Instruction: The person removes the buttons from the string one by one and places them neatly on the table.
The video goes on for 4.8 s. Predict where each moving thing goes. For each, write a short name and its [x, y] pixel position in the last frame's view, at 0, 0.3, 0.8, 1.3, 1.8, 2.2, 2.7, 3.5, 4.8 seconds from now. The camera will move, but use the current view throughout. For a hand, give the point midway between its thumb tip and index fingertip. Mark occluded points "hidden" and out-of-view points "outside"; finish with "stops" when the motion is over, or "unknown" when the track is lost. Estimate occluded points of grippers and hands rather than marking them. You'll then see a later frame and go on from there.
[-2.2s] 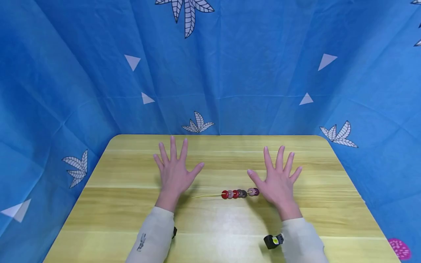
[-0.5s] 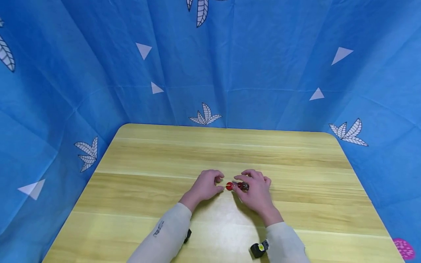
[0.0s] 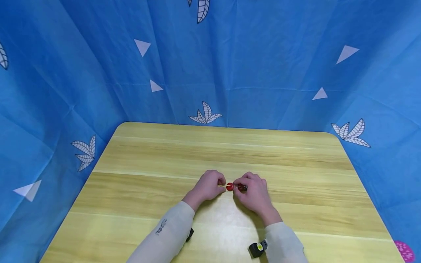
red button: [230, 187] [229, 187] [227, 187] [225, 187] [230, 180] [231, 176] [232, 178] [231, 177] [224, 175]
yellow string with threaded buttons: [243, 188] [242, 187] [239, 186] [229, 184] [234, 181] [237, 180] stops
left hand: [227, 187] [226, 186] [224, 185] [223, 186] [226, 180] [227, 175] [228, 171] [235, 176] [229, 175]

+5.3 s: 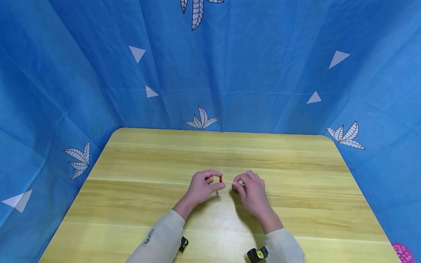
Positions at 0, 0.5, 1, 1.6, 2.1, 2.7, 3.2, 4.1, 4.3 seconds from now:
red button: [221, 179] [217, 178] [214, 177] [208, 176] [204, 175] [196, 175] [187, 178] [185, 183] [185, 182]
left hand: [225, 179] [222, 178] [219, 177] [213, 176] [209, 176] [201, 175] [193, 179] [190, 183] [190, 183]

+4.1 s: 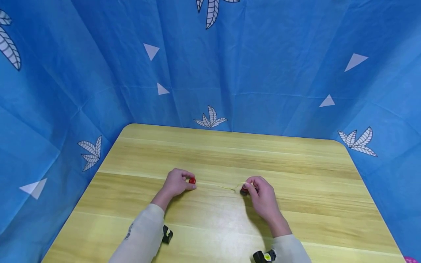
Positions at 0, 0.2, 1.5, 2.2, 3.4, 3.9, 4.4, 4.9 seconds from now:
left hand: [197, 181] [197, 181] [233, 180] [242, 183] [244, 182] [243, 181] [243, 181] [238, 181]
right hand: [246, 184] [246, 184] [245, 185] [245, 186] [240, 190] [241, 189] stops

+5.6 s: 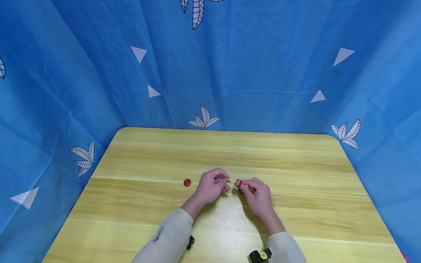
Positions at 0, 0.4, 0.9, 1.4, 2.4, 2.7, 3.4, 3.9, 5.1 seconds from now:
pale pink button: [237, 183] [237, 183] [236, 183] [235, 184] [232, 182] [230, 182] [226, 181] [222, 180] [210, 178]
left hand: [229, 179] [235, 180] [236, 181] [237, 184] [236, 183] [234, 182] [229, 181] [225, 179] [213, 178]

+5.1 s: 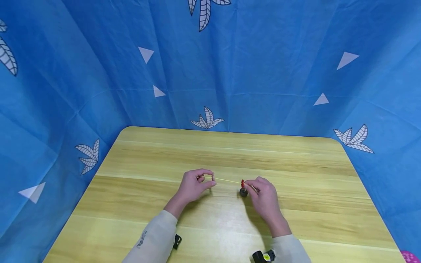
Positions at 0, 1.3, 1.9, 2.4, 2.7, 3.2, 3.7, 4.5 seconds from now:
pale pink button: [212, 178] [198, 175] [191, 175] [184, 175] [180, 177] [177, 180] stops
left hand: [216, 178] [203, 176] [196, 175] [189, 175] [185, 177] [182, 181] stops

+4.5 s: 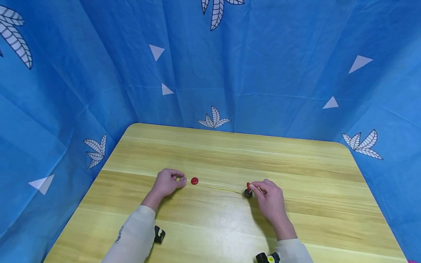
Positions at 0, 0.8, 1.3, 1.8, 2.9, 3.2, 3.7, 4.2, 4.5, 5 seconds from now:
red button: [249, 186] [249, 186] [249, 186] [250, 186] [251, 186] [249, 187] [246, 185] [242, 184] [239, 182] [232, 181]
left hand: [187, 179] [189, 176] [217, 173] [234, 177] [250, 189] [250, 187] [250, 186] [245, 184] [243, 183] [236, 182]

